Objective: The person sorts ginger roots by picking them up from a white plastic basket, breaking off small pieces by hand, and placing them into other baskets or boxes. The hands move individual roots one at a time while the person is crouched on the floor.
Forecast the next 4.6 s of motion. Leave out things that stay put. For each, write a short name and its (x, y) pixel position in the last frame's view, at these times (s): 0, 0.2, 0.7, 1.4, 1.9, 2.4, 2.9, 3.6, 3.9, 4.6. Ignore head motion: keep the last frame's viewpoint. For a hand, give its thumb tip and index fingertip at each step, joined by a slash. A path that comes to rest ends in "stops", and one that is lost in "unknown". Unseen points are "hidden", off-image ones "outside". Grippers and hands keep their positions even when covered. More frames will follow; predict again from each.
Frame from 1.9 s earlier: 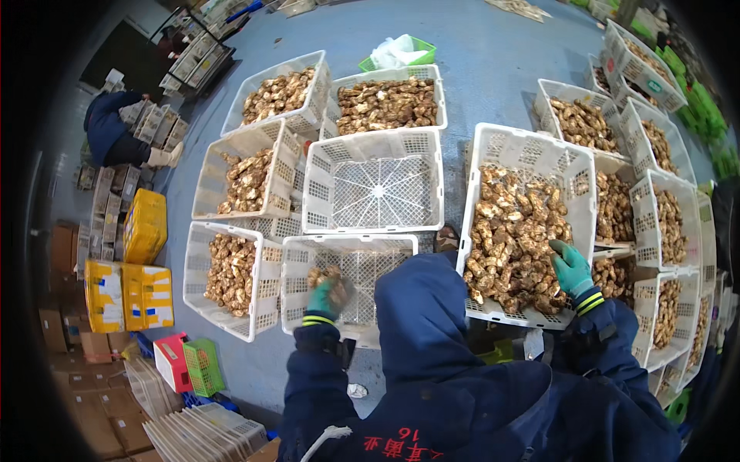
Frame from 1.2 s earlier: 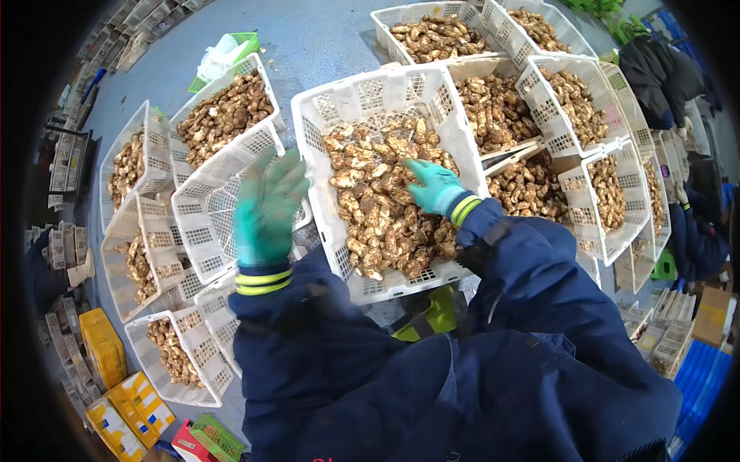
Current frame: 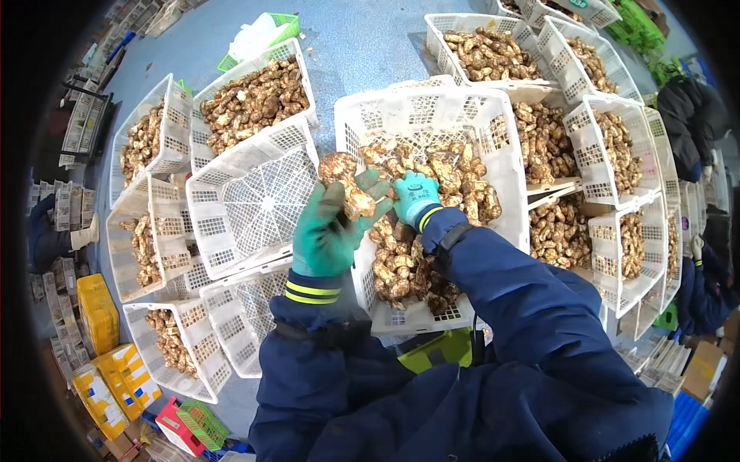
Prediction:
dark brown thick root: (348, 186) (344, 181) (276, 203) (385, 213) (321, 216) (315, 212) (313, 229) (314, 226) (312, 226) (296, 246)
brown root with tapered pale tip: hidden hidden hidden hidden hidden (342, 183) (326, 215) (332, 212) (336, 209) (328, 237)
brown root with white patch: hidden hidden hidden hidden hidden hidden (386, 135) (297, 172) (299, 178) (273, 198)
large plump tan root: hidden hidden hidden hidden hidden hidden hidden hidden (386, 121) (319, 181)
left hand: (323, 190)/(349, 169) (334, 200)/(340, 178) (256, 199)/(263, 190) (381, 194)/(391, 176) (316, 191)/(326, 167) (285, 187)/(317, 145) (291, 194)/(313, 179) (278, 186)/(310, 143) (265, 183)/(311, 146) (237, 208)/(278, 142)
right hand: (397, 203)/(399, 188) (405, 192)/(408, 188) (455, 230)/(451, 216) (453, 163)/(443, 148) (413, 169)/(403, 155) (389, 132)/(380, 122) (375, 147)/(381, 133) (373, 203)/(379, 188) (385, 130)/(382, 121) (394, 162)/(393, 151)

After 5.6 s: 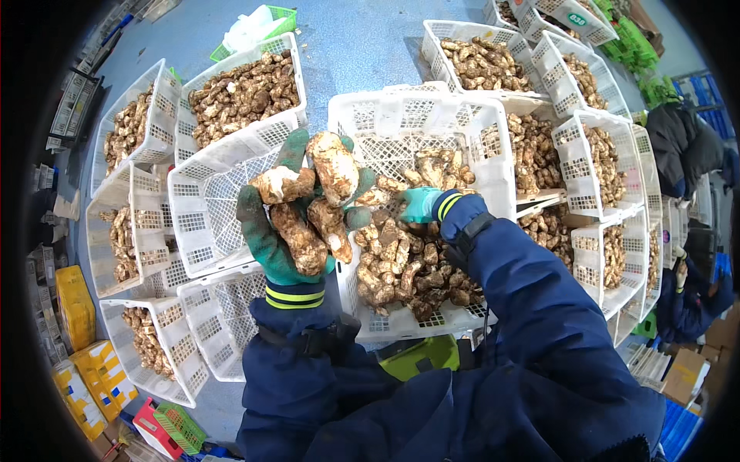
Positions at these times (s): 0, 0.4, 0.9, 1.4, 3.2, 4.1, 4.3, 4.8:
dark brown thick root: (298, 239) (311, 230) (385, 244) (426, 279) hidden hidden hidden hidden
brown root with tapered pale tip: (330, 228) (344, 220) (408, 243) hidden hidden hidden hidden hidden
brown root with white patch: (283, 184) (302, 175) (389, 196) hidden hidden hidden hidden hidden
large plump tan root: (333, 167) (354, 163) (442, 199) hidden hidden hidden hidden hidden
short reddish brown root: hidden hidden hidden hidden hidden (364, 225) (343, 231) (330, 230)
left hand: (239, 195)/(300, 135) (257, 183)/(307, 141) (360, 194)/(401, 178) (449, 287)/(426, 233) (365, 217)/(381, 205) (362, 207)/(364, 186) (352, 207)/(353, 187) (338, 207)/(339, 188)
right hand: (406, 216)/(409, 204) (414, 211)/(405, 197) (444, 208)/(425, 167) (447, 235)/(434, 212) (463, 241)/(460, 218) (408, 260)/(397, 240) (413, 260)/(413, 246) (380, 302)/(370, 290)

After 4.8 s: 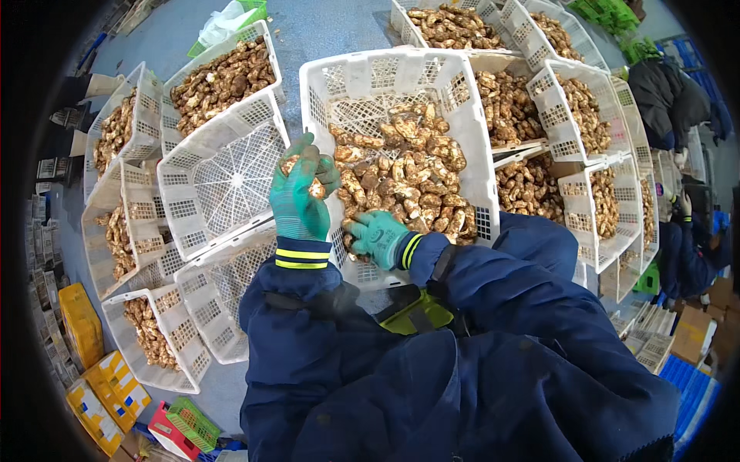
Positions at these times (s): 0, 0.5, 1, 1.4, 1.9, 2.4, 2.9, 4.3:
short reddish brown root: (305, 179) (306, 178) (306, 178) (309, 182) (325, 182) (303, 194) (320, 192) (312, 196)
long mottled tan root: hidden hidden hidden hidden (357, 131) (313, 174) (324, 177) (330, 172)
left hand: (309, 154)/(310, 141) (316, 150)/(317, 136) (316, 150)/(315, 136) (317, 154)/(316, 137) (303, 151)/(325, 125) (277, 163)/(315, 138) (316, 160)/(332, 146) (291, 151)/(320, 117)
right hand: (368, 259)/(357, 250) (405, 194)/(393, 184) (403, 173)/(388, 153) (379, 189)/(366, 174) (378, 130)/(373, 111) (436, 152)/(435, 149) (403, 231)/(398, 217) (425, 193)/(415, 172)

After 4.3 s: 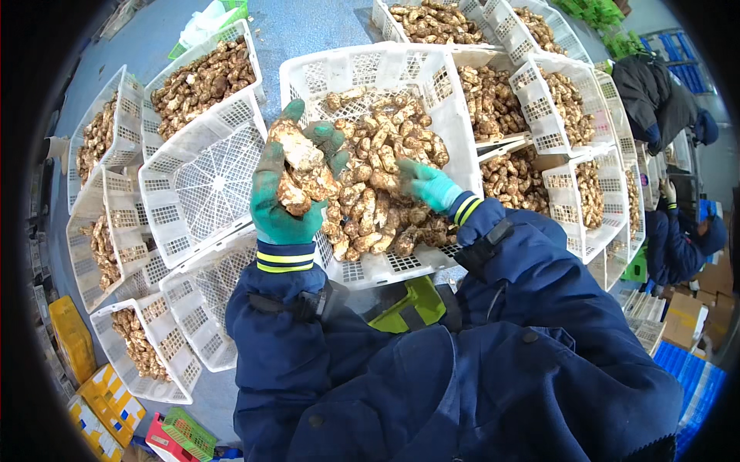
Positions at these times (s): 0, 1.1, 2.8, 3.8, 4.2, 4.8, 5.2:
long mottled tan root: (310, 171) (308, 166) (308, 151) (304, 164) (312, 160) (298, 165) (305, 164)
cream and brown tapered root: hidden hidden (331, 124) (327, 137) (335, 135) (323, 139) (329, 138)
left hand: (269, 150)/(299, 114) (279, 155)/(295, 117) (275, 132)/(303, 99) (291, 166)/(290, 126) (275, 148)/(309, 108) (300, 173)/(289, 123) (275, 150)/(304, 112)
right hand: (408, 188)/(398, 167) (369, 222)/(381, 213) (405, 215)/(392, 206) (396, 220)/(401, 215) (387, 243)/(382, 231) (393, 214)/(388, 207) (374, 212)/(386, 194)

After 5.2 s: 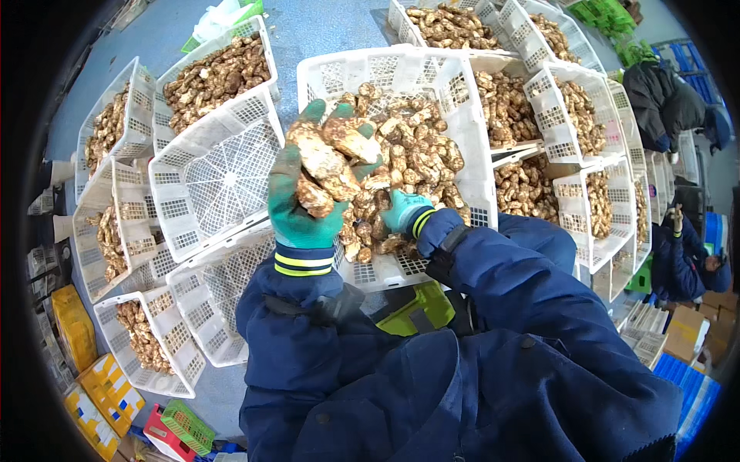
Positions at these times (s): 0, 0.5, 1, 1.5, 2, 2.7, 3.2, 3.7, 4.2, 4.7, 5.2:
short reddish brown root: (313, 196) (318, 199) (343, 191) (342, 181) (228, 317) (209, 354) (209, 357) (200, 394) (220, 354) hidden hidden
long mottled tan root: (326, 164) (329, 166) (353, 154) (352, 147) (221, 291) (201, 338) (202, 342) (187, 378) (213, 342) hidden hidden
cream and brown tapered root: (351, 140) (354, 147) (375, 143) (371, 141) (225, 266) (196, 320) (196, 323) (178, 359) (208, 325) hidden hidden
left hand: (296, 149)/(326, 112) (307, 163)/(311, 135) (370, 184)/(341, 141) (364, 187)/(331, 140) (184, 296)/(189, 251) (174, 351)/(170, 318) (173, 356)/(170, 321) (170, 399)/(151, 358) (190, 358)/(187, 323) (144, 410)/(145, 374) (394, 245)/(386, 201)
right hand: (387, 214)/(399, 197) (364, 204)/(380, 200) (370, 210)/(384, 202) (404, 198)/(403, 191) (434, 206)/(430, 201) (423, 207)/(428, 205) (423, 205)/(421, 196) (432, 201)/(427, 199) (434, 207)/(432, 201) (428, 209)/(425, 201) (407, 214)/(404, 183)

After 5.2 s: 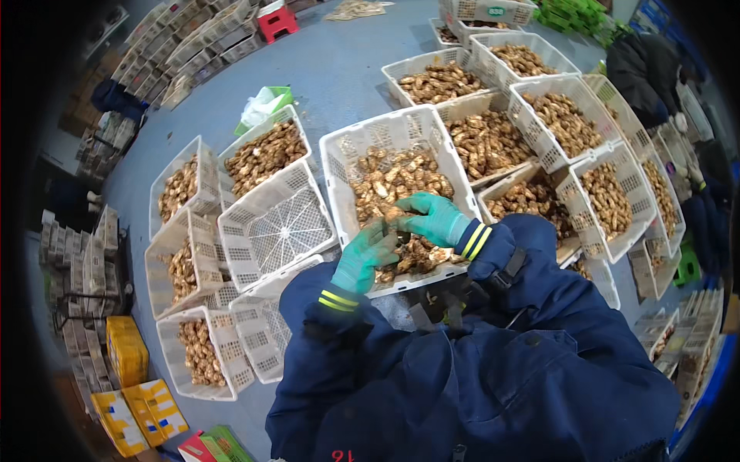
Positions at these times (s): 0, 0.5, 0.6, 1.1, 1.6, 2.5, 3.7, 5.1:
stubby pale root: hidden (393, 228) (392, 230) (394, 228) (377, 228) (231, 267) (238, 242) (215, 256)
slender reddish brown root: (395, 215) (425, 224) (423, 226) (412, 217) (397, 235) hidden hidden hidden
left hand: (388, 244)/(386, 220) (383, 224)/(401, 216) (379, 225)/(393, 219) (389, 239)/(400, 230) (381, 239)/(394, 222) (217, 266)/(240, 246) (233, 249)/(241, 236) (202, 252)/(223, 231)
right hand: (398, 224)/(397, 206) (421, 205)/(402, 199) (417, 214)/(400, 200) (425, 191)/(404, 186) (402, 218)/(388, 202) (433, 214)/(427, 206) (439, 229)/(433, 228) (440, 230)/(433, 229)

